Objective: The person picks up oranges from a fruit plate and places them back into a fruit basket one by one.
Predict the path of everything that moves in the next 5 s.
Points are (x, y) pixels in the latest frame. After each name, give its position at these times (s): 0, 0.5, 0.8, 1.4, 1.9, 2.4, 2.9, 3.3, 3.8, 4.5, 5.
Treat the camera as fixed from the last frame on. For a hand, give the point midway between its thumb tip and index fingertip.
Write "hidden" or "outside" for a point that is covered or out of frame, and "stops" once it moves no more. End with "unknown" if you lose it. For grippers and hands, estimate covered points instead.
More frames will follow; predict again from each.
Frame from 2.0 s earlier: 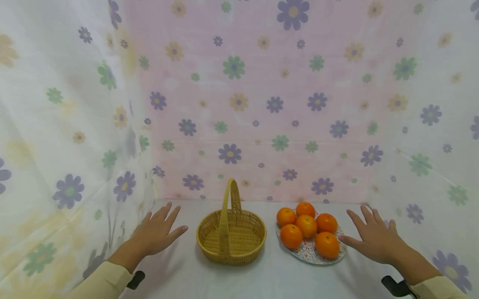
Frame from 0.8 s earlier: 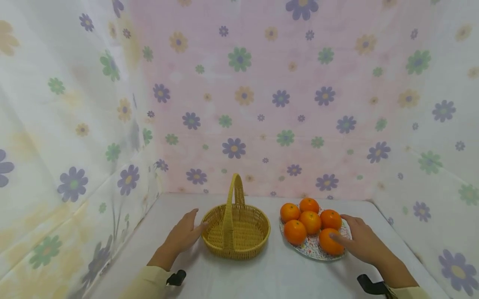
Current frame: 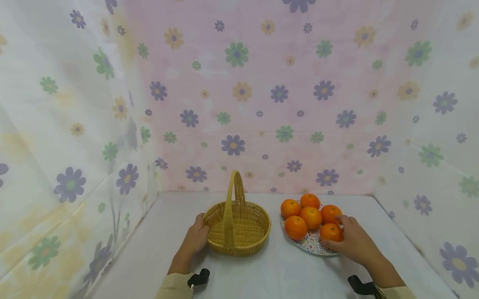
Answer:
orange: (332, 236) (332, 235) (332, 235) (329, 229) (312, 213) (288, 208) (270, 216) (260, 220) (255, 222) (250, 229) (248, 231)
right hand: (324, 231) (324, 234) (325, 233) (322, 226) (306, 208) (281, 204) (263, 213) (254, 216) (249, 220) (243, 225) (242, 227)

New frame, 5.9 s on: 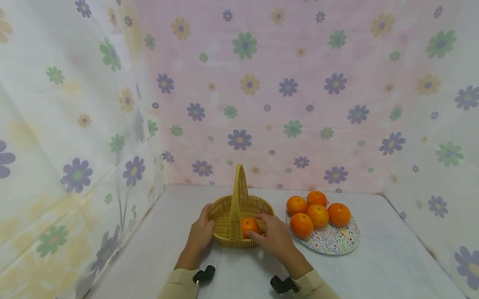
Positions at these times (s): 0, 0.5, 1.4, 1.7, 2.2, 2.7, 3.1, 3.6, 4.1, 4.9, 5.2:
orange: (302, 225) (302, 225) (302, 225) (302, 225) (299, 224) (297, 218) (291, 213) (285, 212) (278, 212) (267, 214) (263, 217)
right hand: (247, 223) (269, 208) (295, 208) (294, 212) (291, 220) (290, 215) (285, 209) (278, 208) (270, 209) (260, 212) (257, 215)

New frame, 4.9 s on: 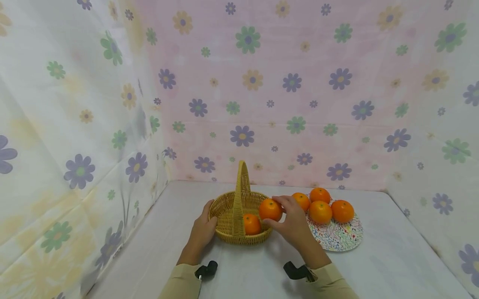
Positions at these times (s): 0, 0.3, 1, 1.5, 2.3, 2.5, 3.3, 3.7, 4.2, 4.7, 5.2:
orange: (270, 211) (266, 214) (262, 218) (262, 219) (261, 221) stops
right hand: (262, 209) (259, 212) (255, 217) (255, 218) (254, 218) (255, 219) (265, 210) (273, 207) (284, 204) (290, 205) (291, 208)

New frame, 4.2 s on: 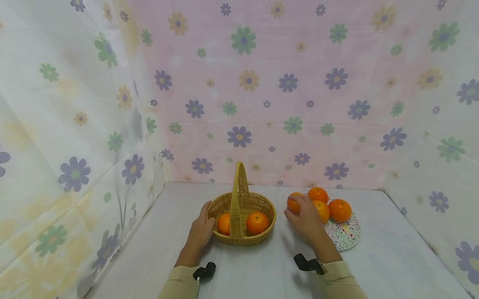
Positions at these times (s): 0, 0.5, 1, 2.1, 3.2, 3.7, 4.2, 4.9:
orange: (319, 212) (319, 212) (319, 212) (318, 211) (316, 210) (310, 206) (304, 203) (291, 202)
right hand: (282, 204) (288, 205) (288, 208) (310, 206) (311, 208) (304, 202) (296, 197) (283, 196)

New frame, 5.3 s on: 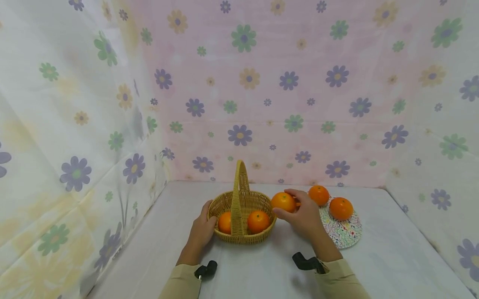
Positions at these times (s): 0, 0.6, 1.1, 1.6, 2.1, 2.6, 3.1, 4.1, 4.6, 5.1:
orange: (283, 204) (273, 210) (268, 213) (266, 214) (264, 214) (263, 214) (259, 218) (257, 221) stops
right hand: (274, 199) (264, 206) (260, 209) (257, 210) (257, 210) (255, 210) (252, 215) (251, 219) stops

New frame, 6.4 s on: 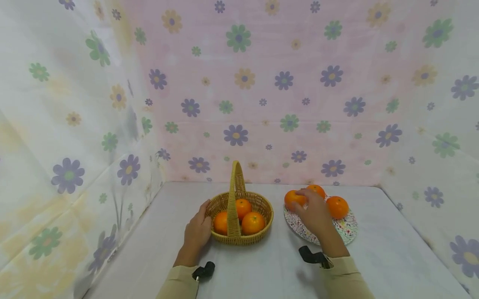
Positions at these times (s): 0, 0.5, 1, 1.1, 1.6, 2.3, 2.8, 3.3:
orange: (337, 208) (337, 208) (337, 208) (337, 208) (337, 207) (335, 207) (330, 200) (320, 195)
right hand: (289, 198) (312, 196) (326, 199) (328, 201) (331, 205) (332, 204) (326, 197) (316, 192)

